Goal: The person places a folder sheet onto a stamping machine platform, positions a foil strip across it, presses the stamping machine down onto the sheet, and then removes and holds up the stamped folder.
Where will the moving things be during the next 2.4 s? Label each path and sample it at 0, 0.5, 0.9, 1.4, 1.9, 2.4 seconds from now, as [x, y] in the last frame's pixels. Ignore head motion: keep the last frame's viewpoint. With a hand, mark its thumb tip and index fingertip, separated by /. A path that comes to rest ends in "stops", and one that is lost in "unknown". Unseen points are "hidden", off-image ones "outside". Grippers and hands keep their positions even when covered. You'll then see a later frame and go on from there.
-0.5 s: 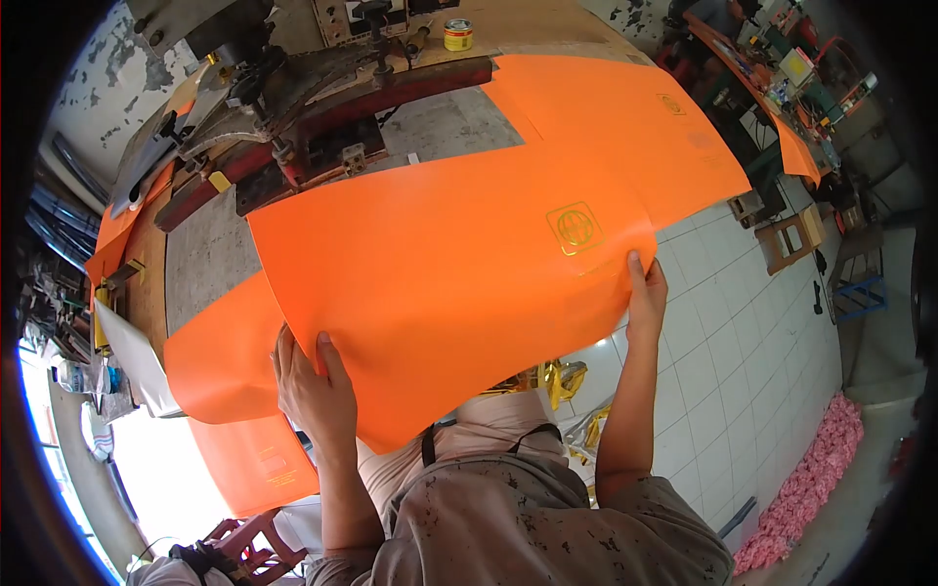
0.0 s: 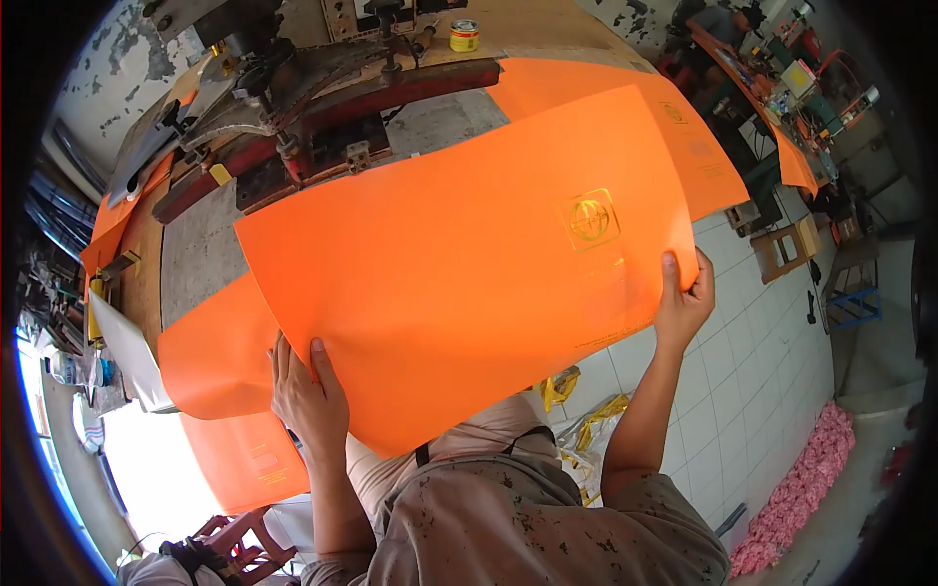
orange folder sheet with gold globe logo: [476, 264] [492, 257] [495, 259] [526, 238] [614, 144] [609, 134]
left hand: [310, 345]/[300, 328] [311, 346]/[300, 327] [314, 345]/[300, 324] [321, 346]/[315, 339] stops
right hand: [669, 254]/[681, 247] [696, 267]/[712, 260] [702, 267]/[719, 262] [716, 192]/[716, 197] [630, 159]/[639, 134] [620, 146]/[628, 131]

